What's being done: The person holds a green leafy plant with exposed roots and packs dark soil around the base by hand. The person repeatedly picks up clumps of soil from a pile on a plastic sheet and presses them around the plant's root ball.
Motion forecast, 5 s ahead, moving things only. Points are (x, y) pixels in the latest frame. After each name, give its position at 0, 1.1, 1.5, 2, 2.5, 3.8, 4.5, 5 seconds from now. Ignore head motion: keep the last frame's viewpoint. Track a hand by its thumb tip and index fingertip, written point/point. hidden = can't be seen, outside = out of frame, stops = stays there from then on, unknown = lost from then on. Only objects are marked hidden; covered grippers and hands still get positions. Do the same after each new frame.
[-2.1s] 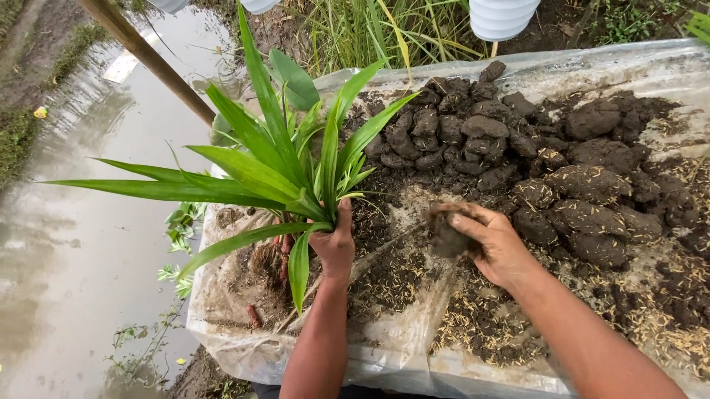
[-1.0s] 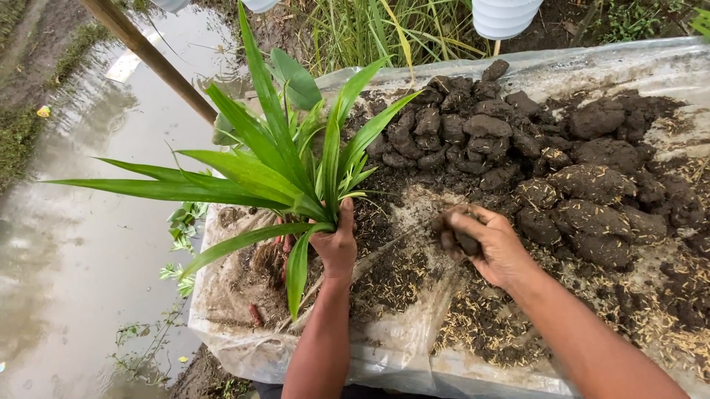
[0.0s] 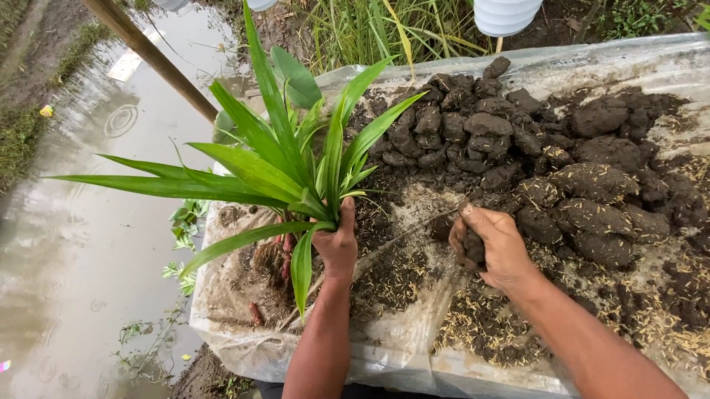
lump of dark soil: (473, 245) (464, 246) (473, 240) (476, 247) (461, 235) (461, 233) (471, 253) (449, 233)
right hand: (465, 202)/(459, 234) (449, 209)/(471, 247) (463, 215)/(461, 212) (473, 198)/(470, 240) (463, 216)/(447, 190) (456, 212)/(445, 207) (457, 209)/(474, 258) (447, 221)/(438, 215)

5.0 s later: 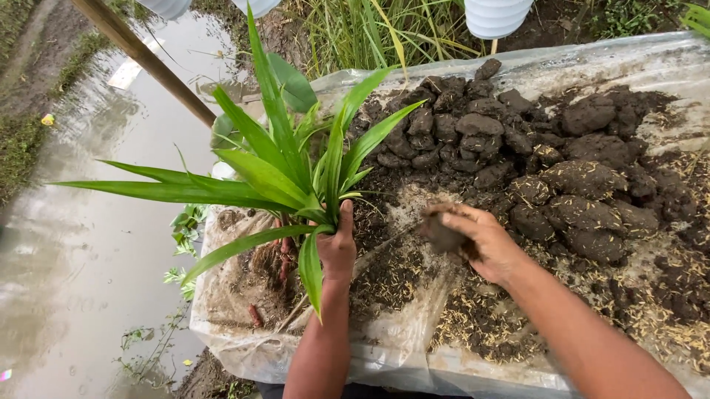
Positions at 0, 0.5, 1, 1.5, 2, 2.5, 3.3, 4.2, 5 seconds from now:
lump of dark soil: (444, 232) (468, 240) (441, 228) (452, 229) (454, 244) (449, 240) (459, 249) (441, 239) (446, 246)
right hand: (442, 220)/(433, 214) (472, 194)/(463, 227) (443, 228)/(433, 213) (444, 226)/(443, 211) (437, 218)/(453, 247) (441, 231)/(442, 219) (443, 214)/(465, 254) (441, 222)/(425, 194) (434, 236)/(428, 227)

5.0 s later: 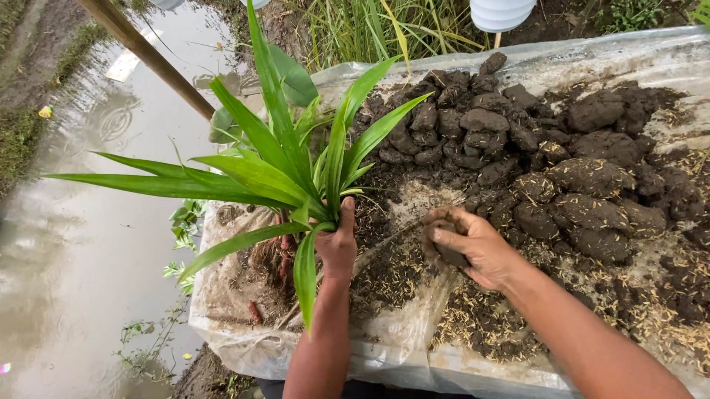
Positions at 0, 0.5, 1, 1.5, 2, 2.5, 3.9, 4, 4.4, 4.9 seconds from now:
lump of dark soil: (448, 243) (463, 244) (458, 243) (449, 236) (442, 241) (450, 245) (457, 241) (456, 242) (463, 239) (454, 237)
right hand: (436, 233)/(430, 224) (454, 205)/(446, 238) (447, 207)/(452, 247) (434, 234)/(422, 212) (440, 227)/(421, 216) (433, 232)/(434, 225) (445, 213)/(439, 210) (442, 216)/(432, 198) (455, 218)/(437, 191) (452, 217)/(436, 193)

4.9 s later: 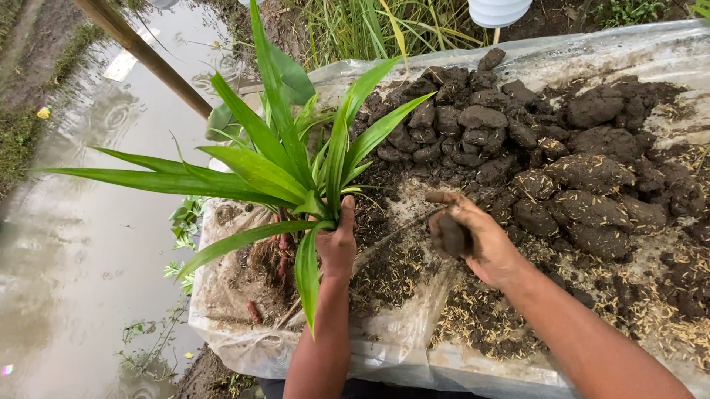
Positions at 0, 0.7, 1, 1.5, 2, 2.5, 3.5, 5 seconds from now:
lump of dark soil: (453, 235) (446, 229) (455, 233) (443, 233) (452, 232) (444, 235) (443, 238) (457, 249)
right hand: (451, 214)/(434, 191) (446, 217)/(438, 209) (467, 191)/(438, 210) (440, 220)/(434, 212) (444, 220)/(443, 203) (431, 235)/(429, 214) (425, 247)/(425, 236) (444, 211)/(455, 256)

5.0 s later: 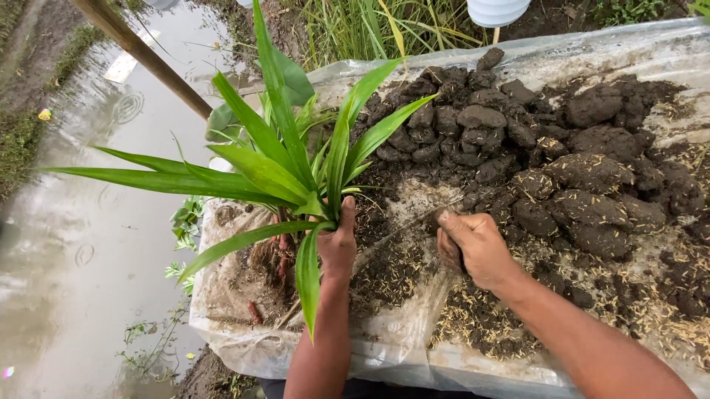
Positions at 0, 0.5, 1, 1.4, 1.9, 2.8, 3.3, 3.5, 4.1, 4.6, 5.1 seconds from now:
green long-leaved plant: (305, 180) (307, 179) (306, 180) (307, 180) (307, 180) (306, 180) (306, 180) (306, 180) (293, 188) (302, 200) (304, 198)
lump of dark soil: (456, 248) (449, 242) (436, 232) (451, 234) (438, 235) (448, 245) (443, 249) (447, 238) (412, 237) (401, 236) (396, 247)
left hand: (349, 192)/(354, 211) (355, 199)/(351, 210) (349, 191)/(347, 206) (351, 194)/(348, 207) (350, 191)/(348, 206) (350, 193)/(348, 207) (349, 195)/(344, 202) (355, 207)/(355, 211) (347, 211)/(354, 214) (362, 215)/(369, 220) (368, 222)/(377, 225)
right hand: (443, 210)/(453, 256) (439, 229)/(422, 202) (431, 228)/(424, 209) (460, 197)/(430, 219) (436, 227)/(423, 210) (426, 231)/(437, 248) (429, 235)/(425, 223) (441, 216)/(440, 221) (410, 261)/(404, 226) (410, 258)/(409, 225) (395, 274)/(390, 235)

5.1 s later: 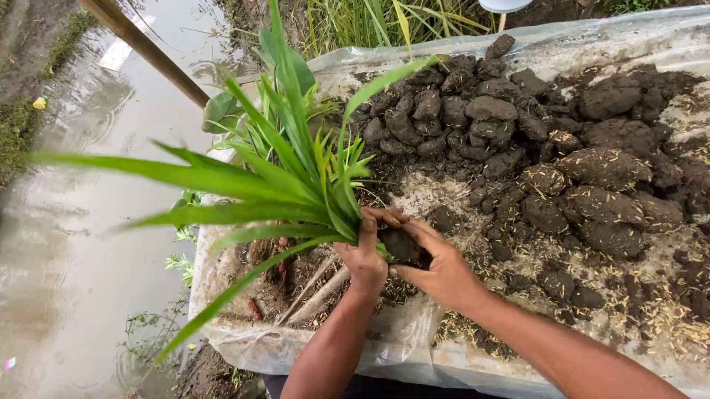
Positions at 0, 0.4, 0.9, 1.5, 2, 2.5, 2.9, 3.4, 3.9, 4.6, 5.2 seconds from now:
green long-leaved plant: (305, 194) (328, 180) (341, 171) (358, 164) (366, 163) (373, 160) (376, 159) (356, 173) (322, 183) (322, 180) (289, 175)
lump of dark soil: (401, 244) (409, 244) (427, 210) (431, 216) (429, 222) (430, 225) (426, 228) (417, 236) (410, 248) (402, 252) hidden
left hand: (372, 219)/(381, 222) (389, 222)/(389, 213) (418, 222)/(416, 189) (416, 224)/(419, 209) (417, 229)/(420, 215) (423, 224)/(423, 195) (418, 228)/(420, 217) (437, 246)/(434, 206) (416, 227)/(406, 223) (401, 214)/(401, 215) (358, 206)/(358, 194)
right hand: (399, 272)/(394, 231) (401, 279)/(401, 236) (427, 246)/(436, 199) (420, 238)/(427, 196) (420, 248)/(425, 203) (420, 243)/(422, 208) (415, 235)/(416, 204) (408, 257)/(396, 237) (403, 259)/(393, 242) (398, 254)/(394, 237) (521, 170)/(528, 123)

